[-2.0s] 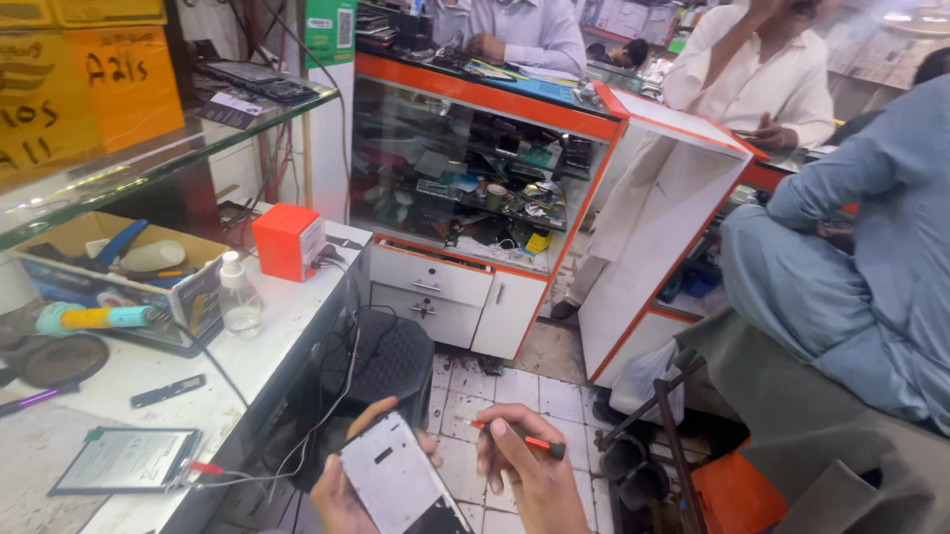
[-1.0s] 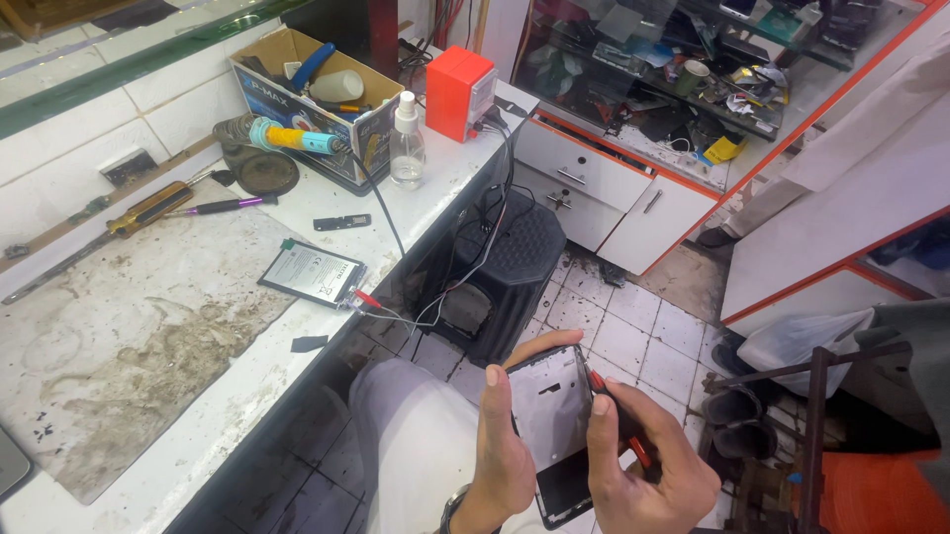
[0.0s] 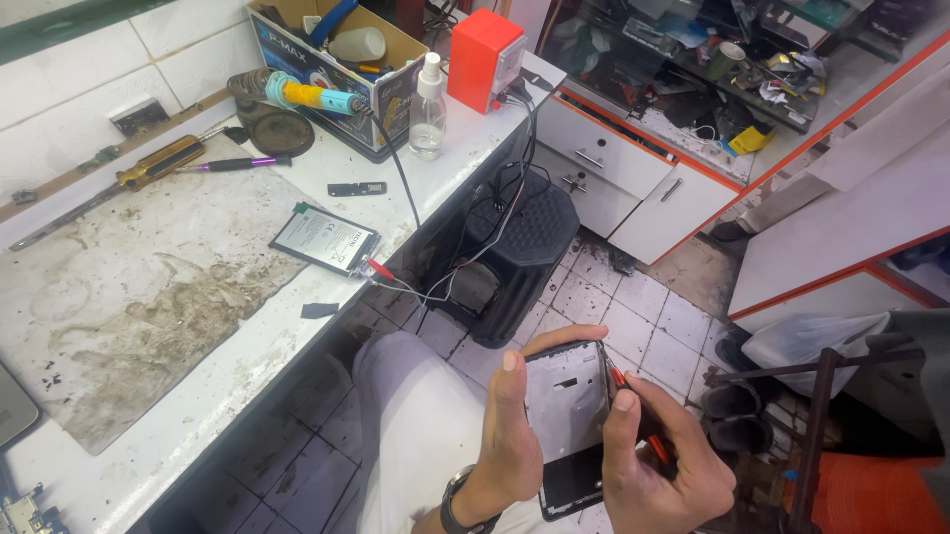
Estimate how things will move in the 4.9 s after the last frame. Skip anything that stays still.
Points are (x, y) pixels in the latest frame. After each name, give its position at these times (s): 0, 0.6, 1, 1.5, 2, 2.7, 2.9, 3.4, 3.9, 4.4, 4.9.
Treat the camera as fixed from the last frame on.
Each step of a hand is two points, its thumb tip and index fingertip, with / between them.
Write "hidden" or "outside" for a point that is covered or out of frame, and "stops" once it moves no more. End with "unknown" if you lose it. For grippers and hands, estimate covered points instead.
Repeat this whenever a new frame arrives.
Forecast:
red and black precision screwdriver: (635, 408) (636, 415) (638, 423) (665, 418) (663, 419) (674, 419) (635, 421) (668, 407) (625, 418) (658, 407) (646, 407)
left hand: (503, 346)/(599, 334) (506, 348)/(604, 341) (510, 349)/(607, 351) (520, 352)/(609, 358) (531, 356)/(617, 363) (532, 356)/(611, 357) (539, 361)/(621, 367) (525, 353)/(606, 352) (529, 355)/(609, 366) (522, 351)/(603, 357) (526, 349)/(609, 358)
right hand: (624, 392)/(640, 381) (620, 397)/(640, 385) (619, 399)/(640, 389) (634, 395)/(655, 385) (628, 400)/(648, 384) (640, 390)/(660, 381) (609, 409)/(635, 395) (634, 390)/(652, 378) (603, 400)/(627, 381) (624, 390)/(642, 378) (610, 388)/(627, 370)

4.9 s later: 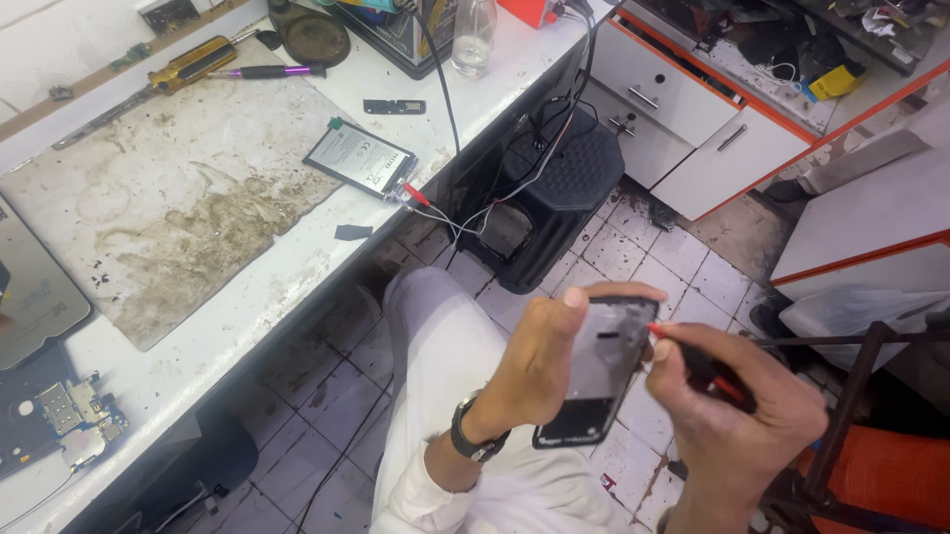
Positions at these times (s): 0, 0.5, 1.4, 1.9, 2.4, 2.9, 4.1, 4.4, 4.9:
black and silver phone frame: (597, 371) (590, 390) (581, 378) (586, 372) (593, 386) (590, 377) (586, 378) (590, 363) (589, 364)
red and black precision screwdriver: (693, 360) (662, 372) (700, 364) (698, 364) (698, 350) (679, 374) (662, 372) (643, 376) (638, 365)
left hand: (575, 289)/(658, 308) (569, 292)/(662, 333) (552, 290)/(639, 306) (549, 289)/(636, 293) (548, 292)/(647, 312) (540, 291)/(635, 300) (524, 292)/(625, 293) (522, 303)/(616, 278) (502, 331)/(612, 290)
right hand: (655, 339)/(677, 322) (629, 352)/(657, 337) (673, 344)/(687, 333) (670, 338)/(688, 329) (673, 323)/(689, 318) (657, 341)/(673, 340) (653, 343)/(660, 344) (634, 351)/(654, 346) (651, 350)/(639, 338)

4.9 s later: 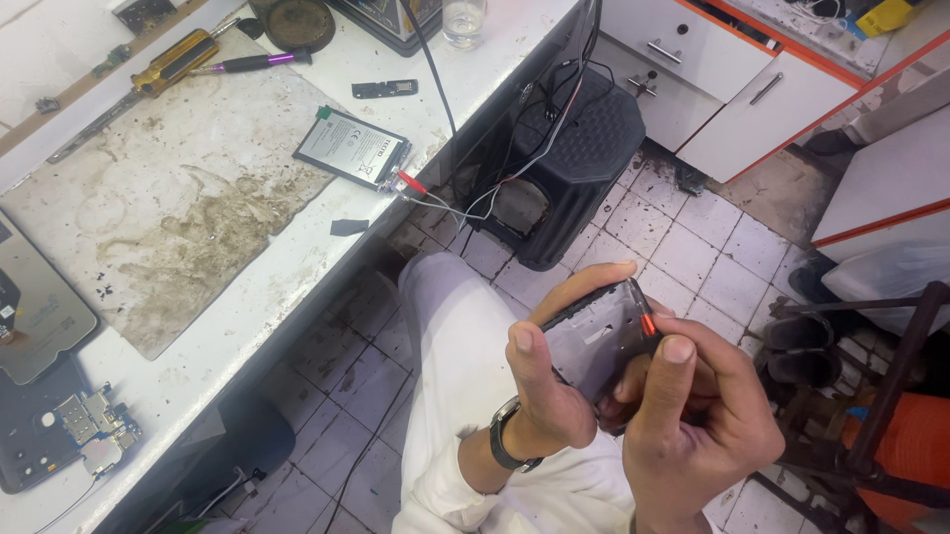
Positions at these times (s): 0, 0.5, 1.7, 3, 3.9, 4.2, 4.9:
red and black precision screwdriver: (658, 352) (649, 347) (653, 353) (651, 353) (651, 353) (655, 358) (667, 373)
left hand: (506, 322)/(629, 269) (502, 320)/(621, 270) (526, 305)/(628, 267) (528, 306)/(622, 262) (521, 313)/(613, 264) (563, 309)/(649, 280) (612, 338)/(627, 288)
right hand: (672, 335)/(659, 321) (664, 338)/(653, 318) (642, 324)/(650, 302) (631, 319)/(636, 306) (626, 320)/(652, 298) (612, 323)/(633, 305) (647, 336)/(663, 321)

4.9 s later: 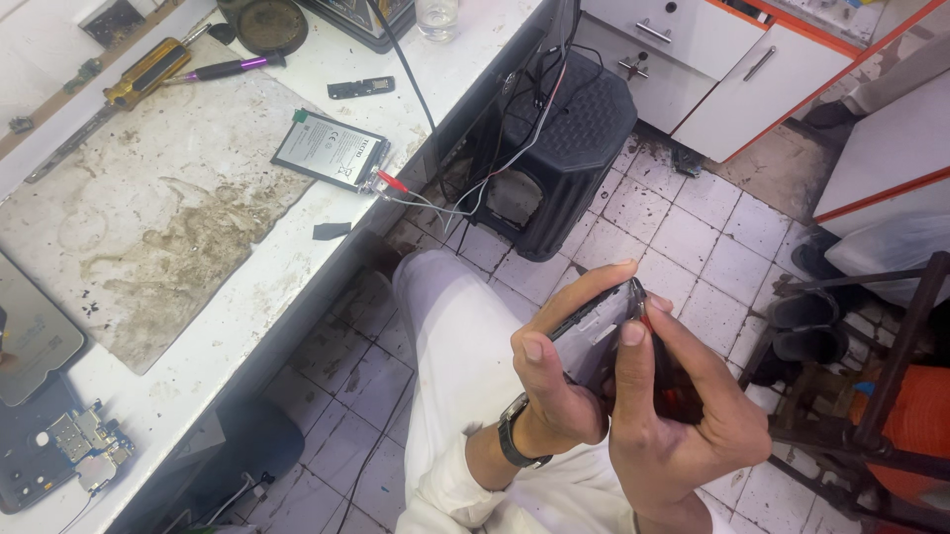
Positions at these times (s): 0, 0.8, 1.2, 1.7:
red and black precision screwdriver: (661, 360) (645, 358) (645, 350) (633, 350)
left hand: (600, 329)/(617, 275) (529, 307)/(623, 262) (522, 311)/(618, 257) (508, 308)/(608, 250)
right hand: (639, 324)/(654, 308) (615, 324)/(635, 302) (616, 316)/(634, 292) (605, 312)/(627, 292)

